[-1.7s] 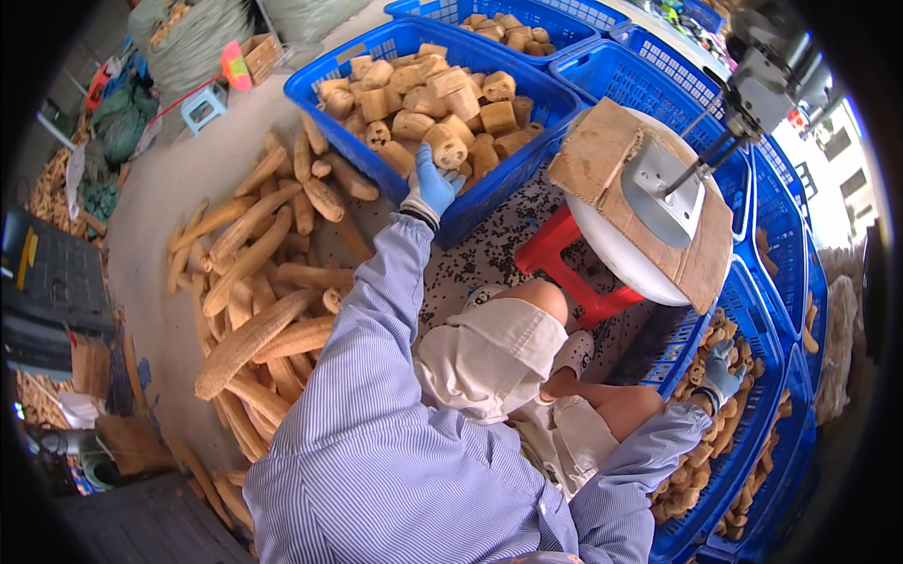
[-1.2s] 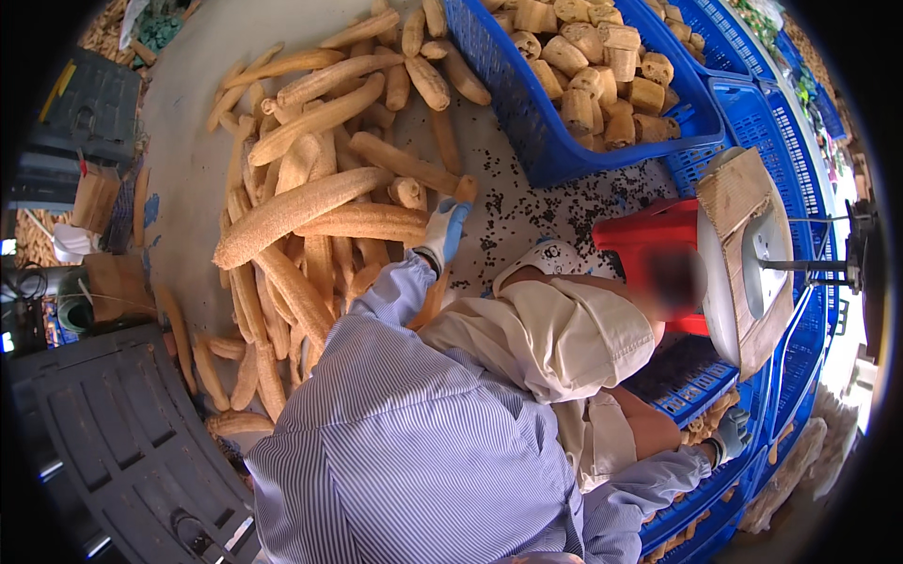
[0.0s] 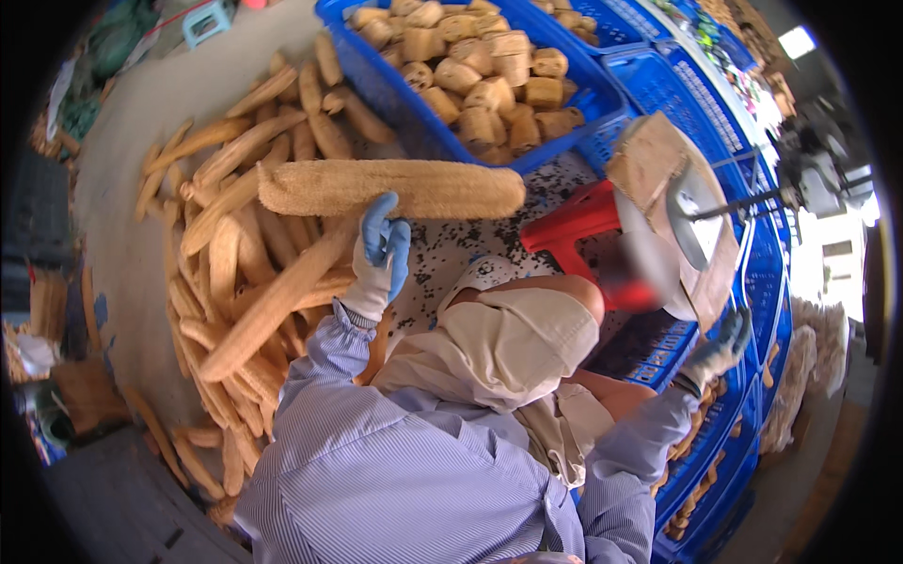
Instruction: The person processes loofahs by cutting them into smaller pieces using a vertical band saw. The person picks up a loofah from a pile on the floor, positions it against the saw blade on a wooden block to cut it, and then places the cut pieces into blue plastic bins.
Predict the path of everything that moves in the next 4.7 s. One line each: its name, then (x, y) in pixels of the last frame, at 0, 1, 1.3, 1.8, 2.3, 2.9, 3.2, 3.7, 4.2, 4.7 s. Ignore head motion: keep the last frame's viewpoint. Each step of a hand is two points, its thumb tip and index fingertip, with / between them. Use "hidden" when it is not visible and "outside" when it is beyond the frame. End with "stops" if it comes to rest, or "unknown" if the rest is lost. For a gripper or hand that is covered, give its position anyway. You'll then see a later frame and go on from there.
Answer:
long straight loofah: (391, 188) (758, 318) (745, 301) (747, 285) (746, 290) (749, 489) (723, 516) (738, 432) (734, 295) (701, 213)
left hand: (404, 232)/(390, 200) (669, 233)/(673, 207) (684, 226)/(683, 216) (688, 208)/(687, 208) (695, 213)/(690, 203) (727, 386)/(736, 382) (699, 429)/(694, 415) (692, 358)/(710, 337) (665, 196)/(680, 173) (639, 133)/(635, 113)
right hand: (739, 317)/(743, 308) (692, 280)/(725, 247) (686, 263)/(716, 236) (692, 249)/(718, 223) (698, 251)/(714, 236) (703, 437)/(735, 415) (689, 465)/(728, 458) (682, 414)/(727, 402) (705, 309)/(726, 301) (694, 247)/(710, 238)

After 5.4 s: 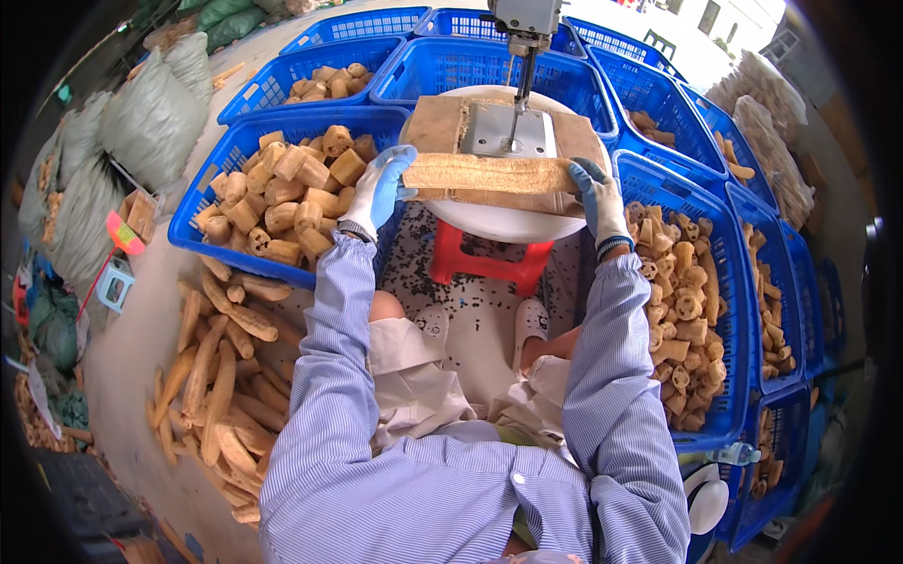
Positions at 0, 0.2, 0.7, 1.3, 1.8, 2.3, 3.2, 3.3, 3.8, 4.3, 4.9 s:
long straight loofah: (490, 173) (504, 167) (482, 173) (482, 179) (480, 177) (490, 164) (536, 158) (539, 158) (540, 147) (558, 138) (543, 176)
left hand: (404, 153)/(410, 149) (411, 146)/(416, 141) (399, 167)/(394, 149) (405, 168)/(403, 156) (404, 168)/(399, 158) (416, 171)/(411, 147) (477, 161)/(474, 134) (484, 162)/(479, 135) (484, 143)/(476, 121) (475, 113)/(462, 102) (504, 182)/(487, 148)
right hand: (572, 164)/(571, 160) (597, 160)/(586, 159) (562, 192)/(569, 167) (582, 206)/(565, 174) (553, 189)/(563, 170) (566, 180)/(576, 157) (538, 171)/(545, 140) (539, 172)/(548, 141) (537, 157)/(544, 129) (534, 140)/(546, 118) (531, 195)/(535, 147)

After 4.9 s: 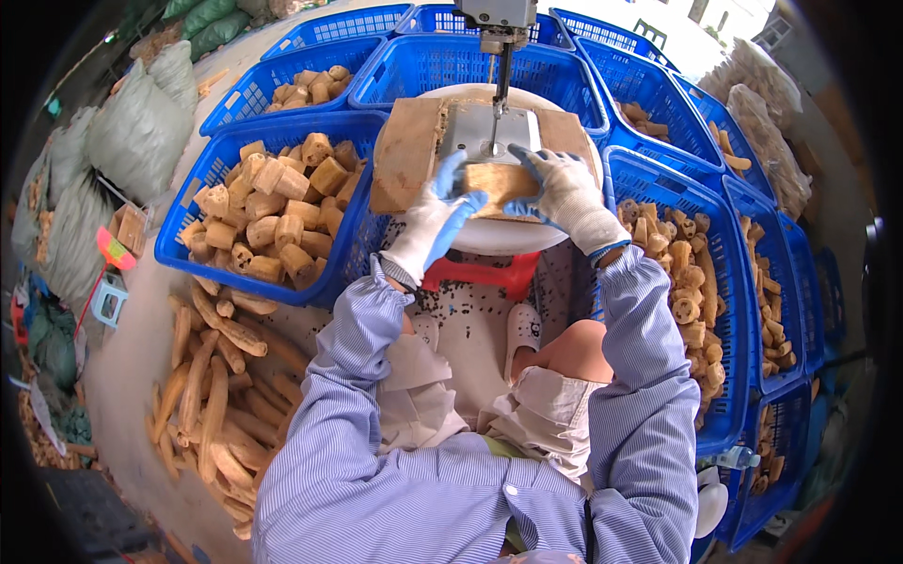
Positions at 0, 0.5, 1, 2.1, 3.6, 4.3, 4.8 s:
long straight loofah: (528, 183) (459, 169) (452, 161) (324, 155) hidden hidden hidden
long curved loofah: hidden hidden hidden hidden hidden (253, 389) (466, 223)
left hand: (484, 194)/(466, 156) (408, 166)/(403, 143) (397, 151)/(395, 141) (343, 181)/(379, 173) (358, 365)/(329, 351) (278, 355)/(282, 327) (352, 215)/(304, 141)
right hand: (516, 204)/(519, 151) (511, 182)/(518, 152) (507, 169)/(512, 152) (650, 214)/(650, 206) (707, 210)/(705, 204) (589, 194)/(582, 163) (524, 201)/(532, 163)

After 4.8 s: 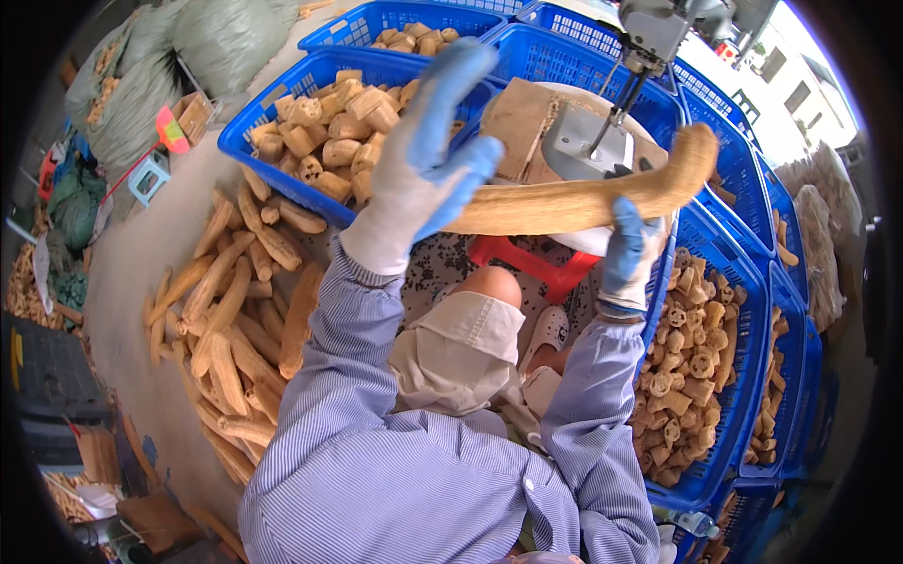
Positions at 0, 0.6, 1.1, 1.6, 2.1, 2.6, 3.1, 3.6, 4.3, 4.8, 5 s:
long curved loofah: (564, 206) (651, 226) (670, 217) (673, 203) (666, 187) (686, 192) (705, 270) (748, 347) (652, 185) (650, 179) (651, 177)
small loofah end piece: hidden hidden hidden hidden hidden (610, 140) (625, 208) hidden hidden hidden hidden
left hand: (500, 149)/(488, 68) (550, 181)/(546, 159) (572, 186)/(569, 152) (581, 162)/(582, 140) (584, 149)/(583, 128) (606, 128)/(597, 119) (623, 203)/(622, 191) (697, 293)/(694, 260) (565, 156)/(568, 131) (553, 151)/(573, 119) (561, 155)/(577, 121)
right hand: (624, 205)/(635, 177) (716, 238)/(728, 250) (594, 213)/(621, 165) (607, 200)/(624, 152) (603, 182)/(626, 145) (626, 160)/(641, 147) (667, 260)/(680, 225) (680, 339)/(716, 277) (611, 198)/(624, 153) (616, 195)/(622, 148) (617, 190)/(625, 144)

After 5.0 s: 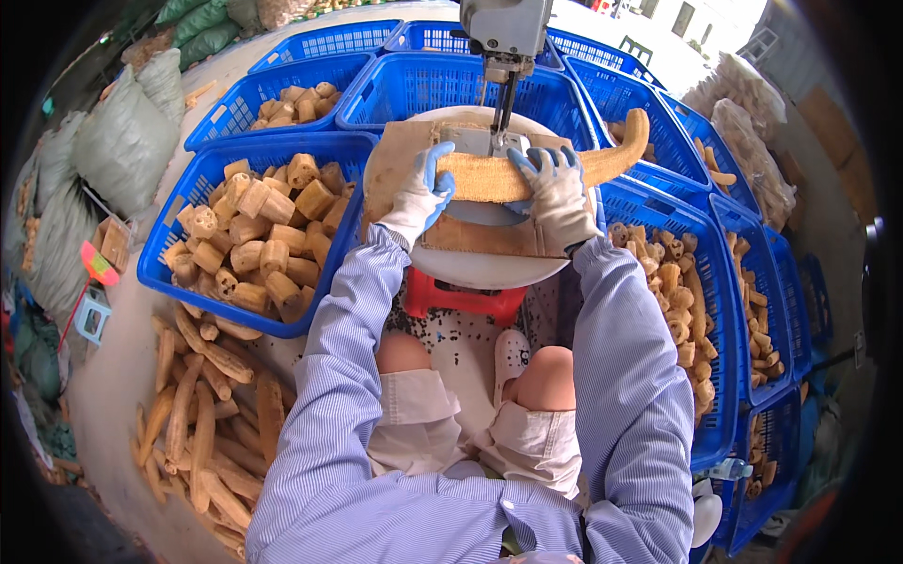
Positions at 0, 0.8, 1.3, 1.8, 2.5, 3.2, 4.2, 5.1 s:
long curved loofah: (550, 176) (527, 171) (551, 174) (594, 228) (544, 191) (540, 178) (519, 168) (554, 175)
left hand: (450, 190)/(454, 149) (444, 143)/(439, 143) (415, 134)/(410, 137) (451, 207)/(435, 185) (452, 192)/(445, 166) (445, 162)/(443, 157) (436, 140)/(433, 150) (387, 118)/(393, 127)
right hand: (520, 203)/(512, 152) (509, 183)/(519, 153) (499, 189)/(510, 150) (526, 254)/(521, 198) (518, 214)/(514, 168) (518, 204)/(513, 152) (497, 195)/(509, 148) (517, 195)/(517, 144)

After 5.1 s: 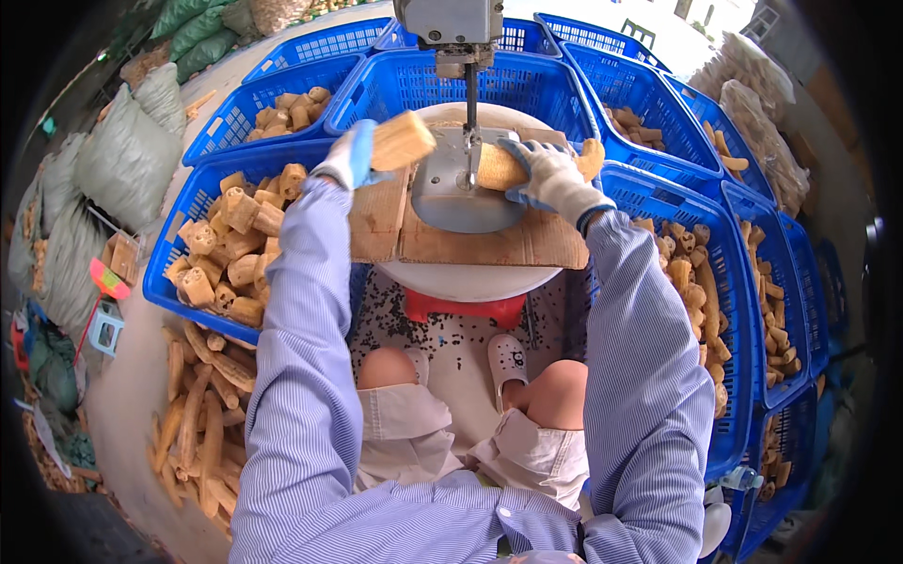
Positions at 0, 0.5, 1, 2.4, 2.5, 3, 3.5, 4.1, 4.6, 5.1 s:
long curved loofah: (543, 169) (551, 224) (537, 237) (553, 179) (552, 175) (553, 198) (725, 346) (628, 313) (569, 274) (546, 275)
left hand: (361, 124)/(371, 131) (374, 219)/(384, 199) (459, 235)/(445, 186) (448, 194)/(446, 163) (445, 199)/(441, 159) (476, 225)/(459, 202) (652, 364)/(647, 340) (575, 298)/(562, 273) (482, 261)/(497, 273) (461, 267)/(464, 268)
right hand: (505, 194)/(501, 139) (502, 254)/(486, 201) (479, 258)/(478, 188) (497, 190)/(503, 157) (495, 188)/(502, 157) (495, 222)/(503, 183) (666, 353)/(683, 283) (638, 330)/(649, 276) (607, 288)/(592, 290) (649, 312)/(623, 326)

